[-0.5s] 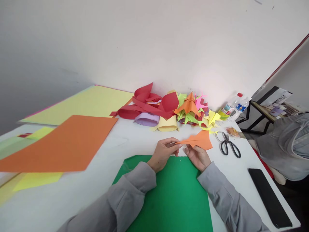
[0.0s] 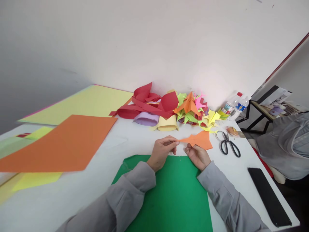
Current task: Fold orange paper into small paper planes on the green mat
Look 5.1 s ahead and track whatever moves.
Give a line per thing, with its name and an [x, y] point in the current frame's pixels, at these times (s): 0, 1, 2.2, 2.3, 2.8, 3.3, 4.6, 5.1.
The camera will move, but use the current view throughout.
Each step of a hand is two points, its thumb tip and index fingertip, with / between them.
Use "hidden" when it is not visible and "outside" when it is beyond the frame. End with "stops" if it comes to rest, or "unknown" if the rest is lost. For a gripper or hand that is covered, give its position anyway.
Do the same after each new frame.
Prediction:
left hand: [181, 143]/[179, 144] [181, 141]/[179, 143] [181, 145]/[182, 147] [181, 146]/[182, 148] [180, 147]/[181, 149] [181, 148]/[180, 151] [179, 147]/[182, 148] [179, 149]/[180, 153]
right hand: [191, 144]/[195, 141] [192, 143]/[196, 141] [193, 144]/[196, 134] [193, 144]/[195, 134] [193, 144]/[195, 133] [193, 145]/[195, 134] [194, 143]/[197, 134] [195, 144]/[198, 136]

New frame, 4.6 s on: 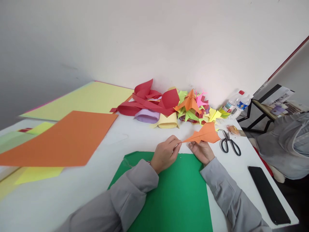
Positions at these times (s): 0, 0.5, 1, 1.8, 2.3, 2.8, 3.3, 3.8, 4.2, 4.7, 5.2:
small orange paper plane: [204, 135] [203, 133] [201, 135] [201, 135] [199, 133] [199, 133] [198, 133] [191, 137] [182, 145] [182, 148] [181, 145]
left hand: [180, 144]/[182, 145] [180, 146]/[181, 151] [183, 147]/[181, 151] [183, 147]/[180, 151] [184, 149]/[183, 150] [184, 148]/[180, 152] [184, 149]/[181, 153] [185, 143]/[185, 144] [184, 148]/[183, 149] [182, 143]/[180, 145] [179, 140]/[179, 141]
right hand: [195, 140]/[198, 132] [195, 142]/[199, 134] [192, 142]/[194, 133] [193, 143]/[194, 134] [193, 143]/[196, 141] [193, 143]/[196, 139] [194, 143]/[196, 139] [190, 145]/[190, 144] [184, 156]/[180, 153] [185, 158]/[179, 156] [186, 155]/[180, 154]

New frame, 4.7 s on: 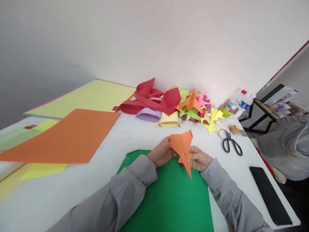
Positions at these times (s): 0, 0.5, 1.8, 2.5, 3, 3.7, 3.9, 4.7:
small orange paper plane: [183, 148] [183, 144] [191, 131] [223, 117] [225, 109] [216, 111] [212, 112] [213, 113]
left hand: [184, 143]/[182, 144] [181, 139]/[180, 141] [180, 138]/[179, 132] [177, 133]/[177, 129] [177, 132]/[177, 129] [177, 131]/[177, 129] [177, 131]/[176, 129] [180, 135]/[167, 137]
right hand: [187, 158]/[181, 155] [187, 155]/[181, 154] [198, 144]/[191, 143] [228, 125]/[229, 125] [225, 113]/[227, 114] [216, 112]/[214, 114] [214, 113]/[213, 115] [185, 149]/[184, 155]

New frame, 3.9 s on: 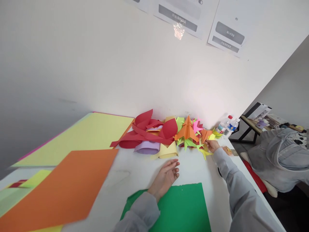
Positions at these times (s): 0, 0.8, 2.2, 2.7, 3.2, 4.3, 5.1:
orange paper sheet: [67, 187] [67, 187] [68, 184] [175, 192] [186, 177] [181, 189] [182, 190]
left hand: [177, 164]/[176, 161] [181, 168]/[168, 171] [105, 179]/[103, 183] [174, 219]/[178, 213] [180, 198]/[184, 194] [168, 174]/[166, 172] [167, 183]/[170, 178]
right hand: [208, 136]/[207, 137] [185, 181]/[185, 187] [193, 173]/[196, 184] [202, 169]/[188, 179] [201, 171]/[196, 170] [196, 180]/[198, 168] [187, 201]/[180, 190]

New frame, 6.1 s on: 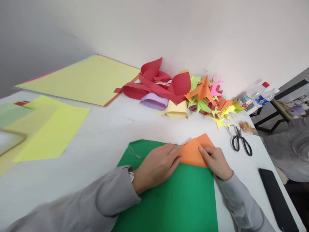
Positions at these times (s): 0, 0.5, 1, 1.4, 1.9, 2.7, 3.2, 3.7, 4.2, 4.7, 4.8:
orange paper sheet: [195, 152] [194, 152] [195, 153] [195, 153] [195, 152] [196, 141] stops
left hand: [180, 157]/[184, 148] [187, 180]/[189, 163] [187, 179]/[187, 161] [187, 180]/[187, 161] [181, 170]/[187, 158] [180, 151]/[187, 143] [177, 155]/[185, 146] [176, 156]/[185, 146] [177, 155]/[185, 146] [179, 154]/[184, 144] [180, 152]/[181, 142]
right hand: [200, 148]/[210, 160] [201, 147]/[206, 156] [203, 148]/[208, 157] [203, 150]/[199, 144] [203, 149]/[201, 143] [202, 150]/[199, 136] [204, 146]/[199, 133] stops

